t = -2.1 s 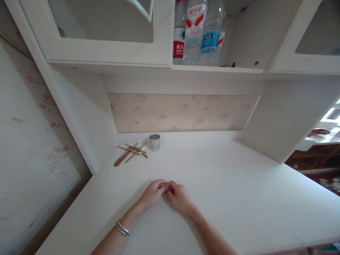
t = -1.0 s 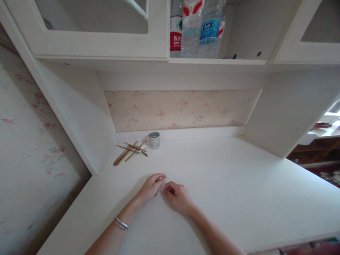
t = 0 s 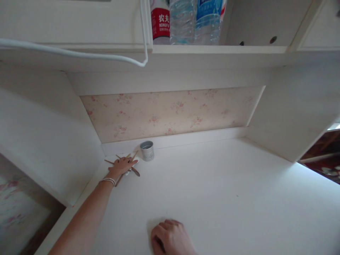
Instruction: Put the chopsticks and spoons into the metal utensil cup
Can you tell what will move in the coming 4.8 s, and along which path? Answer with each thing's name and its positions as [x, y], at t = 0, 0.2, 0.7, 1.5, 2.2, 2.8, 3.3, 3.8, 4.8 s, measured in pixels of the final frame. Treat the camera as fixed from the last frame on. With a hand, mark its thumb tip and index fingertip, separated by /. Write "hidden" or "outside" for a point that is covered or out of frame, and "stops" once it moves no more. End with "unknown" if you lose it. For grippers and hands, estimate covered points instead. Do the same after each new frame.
metal utensil cup: [147, 150] [147, 150] [147, 150] [146, 151] [156, 166] [175, 200] stops
wooden chopstick: [110, 162] [109, 170] [103, 209] [99, 201] [104, 200] [119, 216] [122, 213] [120, 212] [125, 191]
wooden chopstick: [119, 157] [119, 165] [114, 204] [107, 220] [89, 249] hidden hidden hidden hidden
wooden chopstick: [129, 166] [128, 178] [133, 220] [127, 224] [126, 223] [124, 240] stops
wooden chopstick: [100, 191] [100, 192] [94, 248] [84, 251] [84, 254] [101, 240] stops
wooden chopstick: [99, 190] [99, 191] [92, 245] [81, 249] [81, 253] hidden hidden hidden hidden
wooden chopstick: [100, 191] [99, 192] [93, 247] [83, 251] [82, 254] hidden hidden hidden hidden
long thin metal spoon: hidden hidden [92, 239] [85, 243] [86, 243] hidden hidden hidden hidden
short metal spoon: [134, 171] [135, 180] [144, 223] [139, 220] [140, 222] [141, 225] stops
white ceramic spoon: [131, 168] [134, 173] [143, 206] [137, 209] [137, 210] [139, 216] stops
left hand: [136, 160]/[131, 159] [138, 169]/[136, 166] [145, 203]/[141, 193] [131, 199]/[133, 195] [131, 199]/[133, 197] [118, 199]/[117, 198] [121, 199]/[121, 198] [121, 200]/[121, 198] [126, 183]/[127, 173]
right hand: [157, 242]/[153, 243] [156, 244]/[153, 246] [158, 246]/[153, 249] [144, 156]/[146, 147] [161, 166]/[160, 165] [183, 214]/[178, 206] [194, 212]/[195, 198] [193, 206]/[193, 196] unknown

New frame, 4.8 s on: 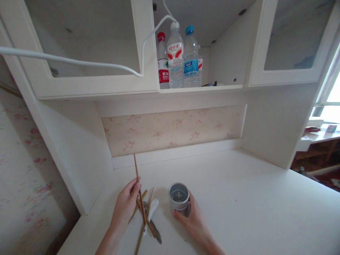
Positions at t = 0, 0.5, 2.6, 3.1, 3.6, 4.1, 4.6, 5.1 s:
wooden chopstick: [140, 189] [166, 169] [178, 184] stops
wooden chopstick: [147, 220] [147, 220] [130, 200] [127, 201] [162, 175] [184, 178] [180, 184] [179, 184]
left hand: [140, 183]/[139, 178] [167, 168]/[167, 166] unknown

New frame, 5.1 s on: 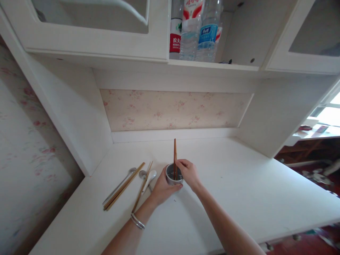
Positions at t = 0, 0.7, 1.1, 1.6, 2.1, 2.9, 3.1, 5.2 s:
wooden chopstick: [142, 187] [142, 187] [142, 187] [144, 184] [165, 143] [175, 158] stops
wooden chopstick: [126, 186] [126, 186] [126, 186] [126, 186] [126, 186] [126, 186] [126, 186] [127, 199]
left hand: [182, 185]/[175, 166] [183, 186]/[177, 167] [159, 175]/[159, 173] [147, 177]/[144, 184] [164, 141]/[162, 140] [174, 161]/[174, 162] [174, 162]/[174, 163] [183, 185]/[175, 167]
right hand: [177, 161]/[174, 163] [173, 183]/[176, 166] [173, 183]/[177, 167] [173, 183]/[177, 167] [173, 182]/[177, 167] [173, 183]/[177, 166] [174, 183]/[177, 166] [129, 194]/[131, 192]

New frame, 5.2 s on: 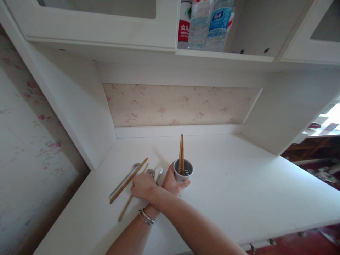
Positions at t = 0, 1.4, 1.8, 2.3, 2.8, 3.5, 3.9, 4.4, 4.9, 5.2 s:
metal utensil cup: [183, 171] hidden [186, 174] [185, 174] [185, 174] [185, 174] [186, 174] stops
wooden chopstick: [133, 193] [198, 148] [197, 153] [188, 157] [188, 157] [187, 157] [188, 157] [188, 157] hidden hidden
wooden chopstick: [129, 180] [129, 180] [129, 180] [129, 180] [129, 180] [129, 180] [129, 180] [129, 180] [136, 173] [137, 176]
right hand: [135, 188]/[137, 186] [198, 148]/[195, 143] [198, 152]/[195, 150] [190, 158]/[186, 159] [189, 161]/[186, 161] [188, 160]/[186, 160] [190, 170]/[190, 157] [184, 181]/[189, 161] stops

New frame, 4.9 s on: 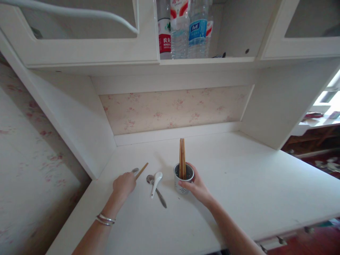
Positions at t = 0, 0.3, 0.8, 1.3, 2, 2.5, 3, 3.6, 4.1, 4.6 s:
wooden chopstick: [135, 179] [137, 182] [155, 155] [166, 142] [177, 159] [177, 159] [177, 159] hidden hidden hidden
wooden chopstick: [130, 187] [130, 187] [130, 187] [130, 187] [130, 187] [130, 187] [130, 187] [135, 193] [129, 196] [191, 146]
left hand: [133, 178]/[133, 181] [140, 180]/[137, 184] [156, 153]/[156, 154] [169, 143]/[168, 143] [178, 163]/[178, 163] [187, 179]/[178, 162] unknown
right hand: [180, 182]/[184, 164] [180, 183]/[184, 164] [180, 183]/[184, 164] [179, 184]/[184, 164] [179, 183]/[184, 164] [181, 187]/[188, 164] [129, 189]/[134, 185] [132, 194]/[135, 192] [128, 194]/[127, 194] [187, 155]/[187, 153]

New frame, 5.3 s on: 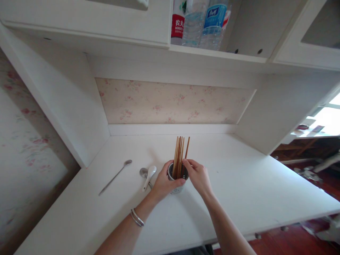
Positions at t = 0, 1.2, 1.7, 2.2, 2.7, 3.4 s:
long thin metal spoon: [116, 176] [116, 176] [119, 172] [122, 167] [156, 144] [172, 162]
left hand: [185, 181]/[176, 161] [184, 181]/[177, 161] [139, 163]/[138, 161] [123, 167]/[121, 171] [156, 138]/[153, 139] [173, 160]/[172, 161]
right hand: [185, 160]/[181, 164] [182, 172]/[183, 161] [177, 176]/[183, 164] [181, 174]/[184, 161] stops

